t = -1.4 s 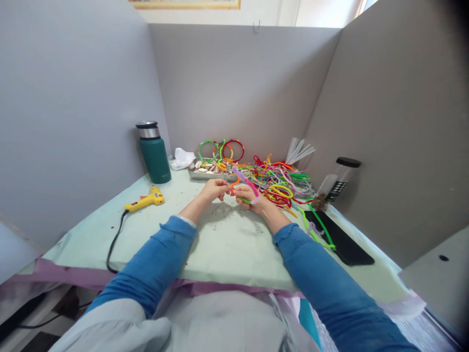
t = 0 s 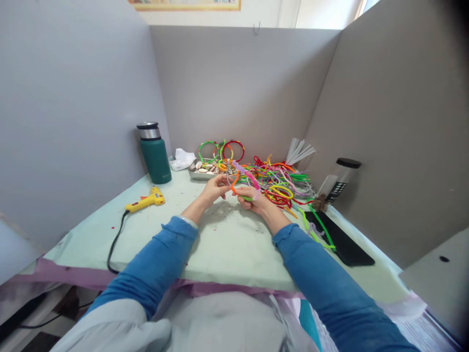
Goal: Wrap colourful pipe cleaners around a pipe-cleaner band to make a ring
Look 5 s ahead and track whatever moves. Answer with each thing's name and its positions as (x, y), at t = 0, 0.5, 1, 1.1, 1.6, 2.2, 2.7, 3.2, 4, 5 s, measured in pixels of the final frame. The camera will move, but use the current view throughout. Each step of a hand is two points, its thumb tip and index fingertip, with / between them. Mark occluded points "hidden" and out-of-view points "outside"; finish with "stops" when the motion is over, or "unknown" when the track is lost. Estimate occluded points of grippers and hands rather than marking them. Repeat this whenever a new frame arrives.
multicoloured pipe-cleaner band with orange wrap: (247, 182) (245, 184) (239, 190) (238, 190) (229, 200) (227, 204) (225, 206) (243, 187) (255, 184) (238, 187)
left hand: (234, 188)/(233, 182) (234, 192)/(235, 189) (232, 190)/(227, 195) (231, 190)/(226, 196) (231, 189)/(224, 197) (234, 187)/(225, 196) (232, 188)/(227, 196) (229, 181)/(233, 189) (235, 185)/(232, 189) (228, 187)/(225, 192)

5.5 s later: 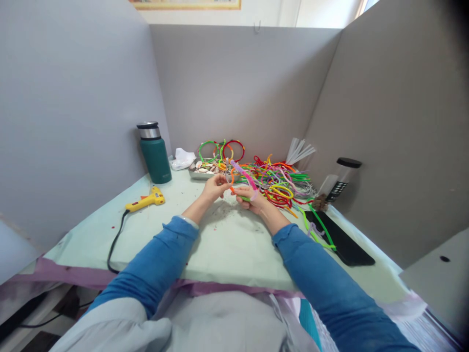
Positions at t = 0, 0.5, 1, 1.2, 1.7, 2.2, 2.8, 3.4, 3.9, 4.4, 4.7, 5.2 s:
multicoloured pipe-cleaner band with orange wrap: (245, 182) (248, 182) (245, 184) (243, 185) (231, 195) (239, 190) (255, 183) (259, 183) (257, 183) (240, 185) (232, 191) (247, 182)
left hand: (233, 185)/(228, 184) (231, 191)/(234, 186) (231, 188)/(231, 187) (231, 188)/(230, 189) (229, 191)/(226, 196) unknown

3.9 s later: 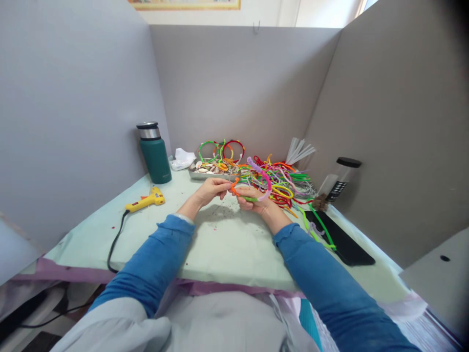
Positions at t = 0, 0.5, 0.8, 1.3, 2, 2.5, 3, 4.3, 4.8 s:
multicoloured pipe-cleaner band with orange wrap: (256, 183) (240, 185) (232, 191) (247, 182) (244, 184) (232, 192) (228, 196) (258, 181) (251, 181)
left hand: (232, 186)/(232, 190) (230, 184)/(228, 190) (225, 188)/(226, 194) (231, 186)/(232, 181) (231, 187)/(231, 186) (228, 190)/(227, 191) (229, 192)/(225, 195) (233, 186)/(234, 186) (233, 186)/(230, 190)

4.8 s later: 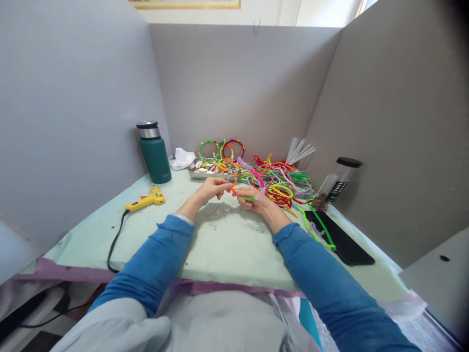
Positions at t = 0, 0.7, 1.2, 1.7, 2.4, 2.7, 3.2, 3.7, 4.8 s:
multicoloured pipe-cleaner band with orange wrap: (251, 181) (238, 182) (250, 181) (244, 183) (227, 199) (226, 199) (248, 181) (256, 181) (260, 180)

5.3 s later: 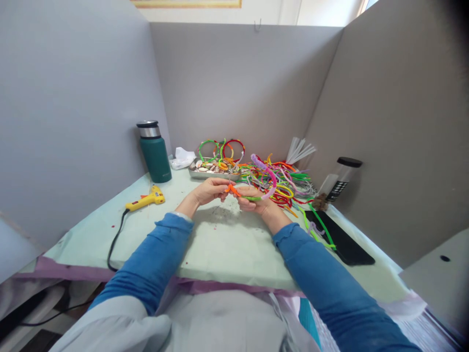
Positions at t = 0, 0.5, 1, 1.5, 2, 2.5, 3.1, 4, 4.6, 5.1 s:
multicoloured pipe-cleaner band with orange wrap: (260, 181) (262, 180) (259, 180) (242, 180) (223, 198) (243, 180) (233, 189) (249, 178) (258, 180) (258, 182)
left hand: (229, 188)/(235, 185) (228, 187)/(236, 183) (232, 183)/(234, 183) (232, 179)/(230, 183) (227, 185)/(227, 184) (232, 186)/(234, 179) stops

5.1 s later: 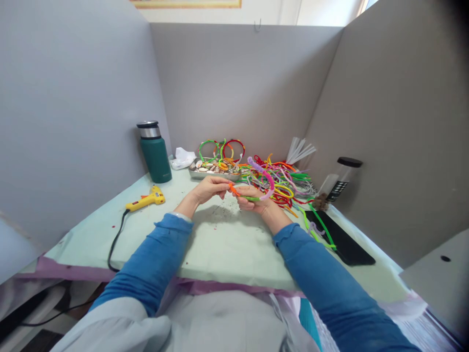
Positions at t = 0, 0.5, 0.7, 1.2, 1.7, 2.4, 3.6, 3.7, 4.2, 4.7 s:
multicoloured pipe-cleaner band with orange wrap: (258, 182) (253, 182) (247, 183) (228, 195) (220, 202) (219, 204) (249, 178) (246, 179) (239, 178) (220, 195)

